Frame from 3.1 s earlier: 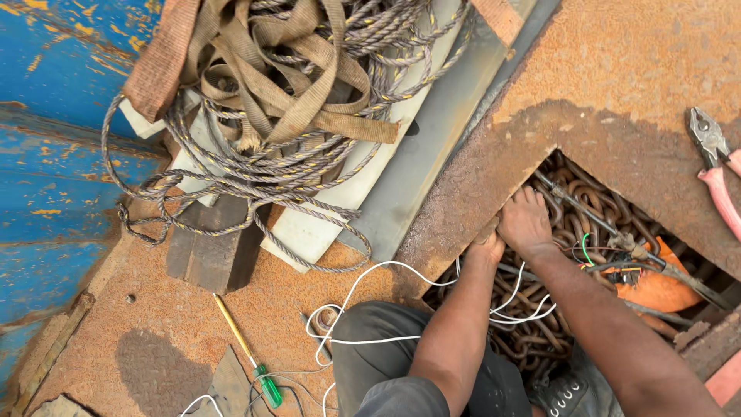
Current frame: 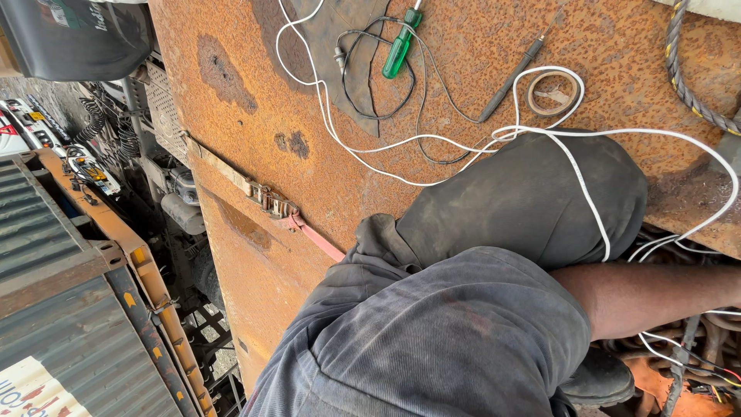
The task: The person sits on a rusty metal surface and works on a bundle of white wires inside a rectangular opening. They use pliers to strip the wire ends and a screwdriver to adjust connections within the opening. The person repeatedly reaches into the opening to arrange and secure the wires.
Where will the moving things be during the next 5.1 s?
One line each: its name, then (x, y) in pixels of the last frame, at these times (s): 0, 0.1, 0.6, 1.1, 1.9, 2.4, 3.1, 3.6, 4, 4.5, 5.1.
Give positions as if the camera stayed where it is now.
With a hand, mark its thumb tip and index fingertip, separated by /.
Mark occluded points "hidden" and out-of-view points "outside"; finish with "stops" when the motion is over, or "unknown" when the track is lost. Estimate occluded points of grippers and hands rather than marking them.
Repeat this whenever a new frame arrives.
white electrical wire: hidden hidden hidden (667, 152) (673, 158) (630, 198) (623, 194) (628, 195) (619, 183) (626, 190) (624, 190)

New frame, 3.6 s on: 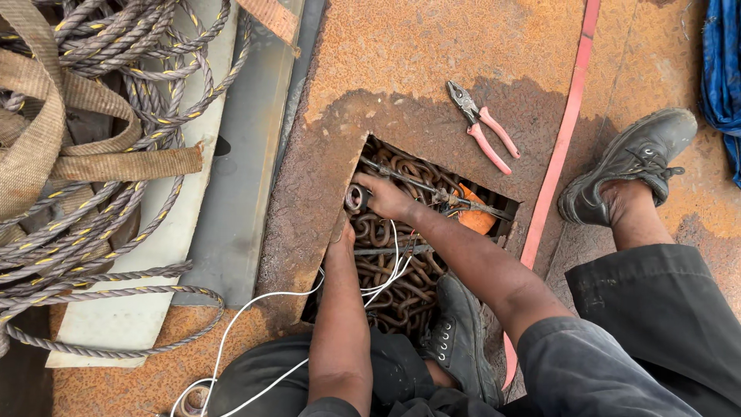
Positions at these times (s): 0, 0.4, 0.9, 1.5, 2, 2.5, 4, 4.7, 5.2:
white electrical wire: (317, 288) (314, 288) (315, 288) (310, 295) (309, 296) (308, 295) (317, 293) (319, 287) (288, 291)
black electrical tape roll: (357, 198) (356, 200) (356, 203) (350, 206) (356, 203) (351, 185) (349, 208) (365, 218) (363, 272)
left hand: (342, 190)/(326, 183) (344, 191)/(328, 182) (338, 189)/(335, 186) (344, 190)/(326, 179) (339, 189)/(334, 186) (340, 187)/(335, 183) (344, 209)/(338, 201) (364, 207)/(365, 199) (356, 261)/(360, 251)
right hand: (346, 194)/(339, 180) (355, 187)/(359, 186) (357, 195)/(343, 179) (353, 186)/(353, 196) (361, 192)/(345, 182) (353, 186)/(353, 176) (331, 189)/(335, 191) (335, 192)/(335, 189) (366, 191)/(357, 183)

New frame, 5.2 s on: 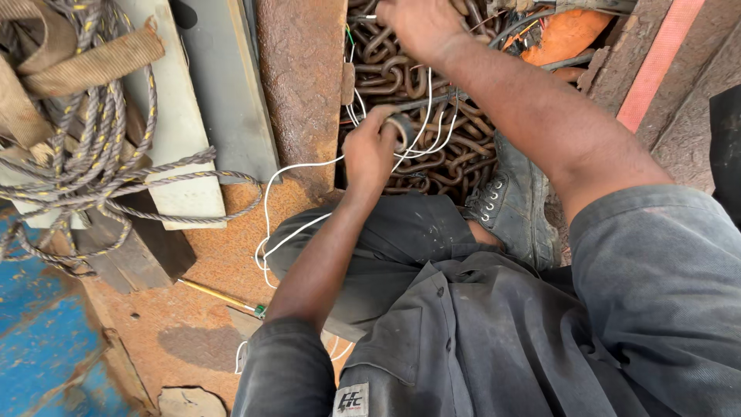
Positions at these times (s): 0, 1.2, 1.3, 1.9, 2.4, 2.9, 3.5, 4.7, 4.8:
white electrical wire: (339, 159) (348, 164) (350, 160) (357, 154) (370, 141) (373, 138) (367, 143) (407, 137) (408, 139)
black electrical tape roll: (399, 131) hidden hidden hidden (394, 55) (387, 39) (390, 35) (391, 21) (389, 19)
left hand: (389, 120)/(394, 107) (405, 346)/(427, 350) (382, 346)/(404, 346) (410, 345)/(428, 331) (398, 63)/(398, 53) (385, 41)/(386, 29) (388, 46)/(385, 37) (385, 33)/(390, 33) (378, 31)/(380, 30)
right hand: (403, 20)/(390, 12) (357, 47)/(357, 58) (355, 46)/(356, 58) (355, 40)/(360, 49) outside/(368, 8) (377, 27)/(381, 27) (362, 13)/(365, 19) (385, 47)/(393, 44) (380, 51)/(389, 45)

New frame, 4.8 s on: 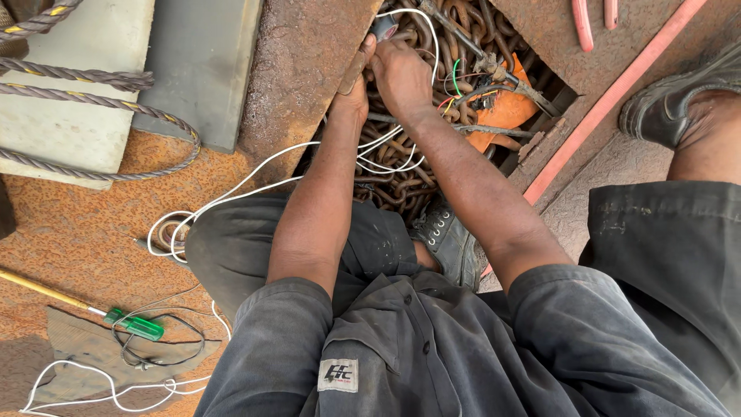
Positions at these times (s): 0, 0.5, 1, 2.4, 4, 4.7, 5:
black electrical tape roll: (383, 28) (379, 35) (378, 36) (375, 49) (380, 36) (368, 23) (371, 17)
left hand: (373, 34)/(367, 32) (379, 39)/(374, 42) (369, 34)/(375, 28) (370, 30)/(379, 37) (376, 22)/(379, 18) (364, 28)/(360, 14) (354, 19)/(349, 8)
right hand: (370, 54)/(378, 52) (382, 15)/(385, 30) (390, 8)/(383, 1) (372, 25)/(377, 19) outside (374, 15)/(377, 10) (363, 46)/(365, 31)

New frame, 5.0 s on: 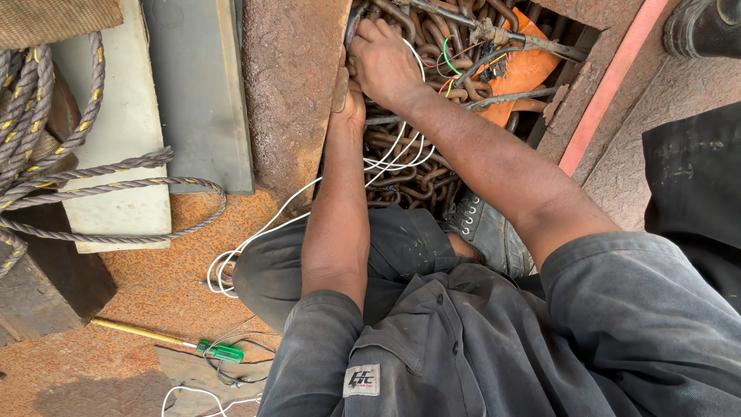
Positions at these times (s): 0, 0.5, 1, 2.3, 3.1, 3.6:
black electrical tape roll: (352, 28) (352, 35) (352, 41) (353, 42) (353, 47) (360, 23)
left hand: (338, 35)/(332, 25) (341, 36)/(341, 22) (343, 35)/(343, 20) (336, 37)/(335, 21) (344, 36)/(347, 28) (347, 31)/(348, 26)
right hand: (350, 58)/(348, 44) (332, 11)/(331, 18) (338, 1)/(338, 8) (348, 12)/(350, 6) (342, 21)/(341, 30) (351, 36)/(351, 31)

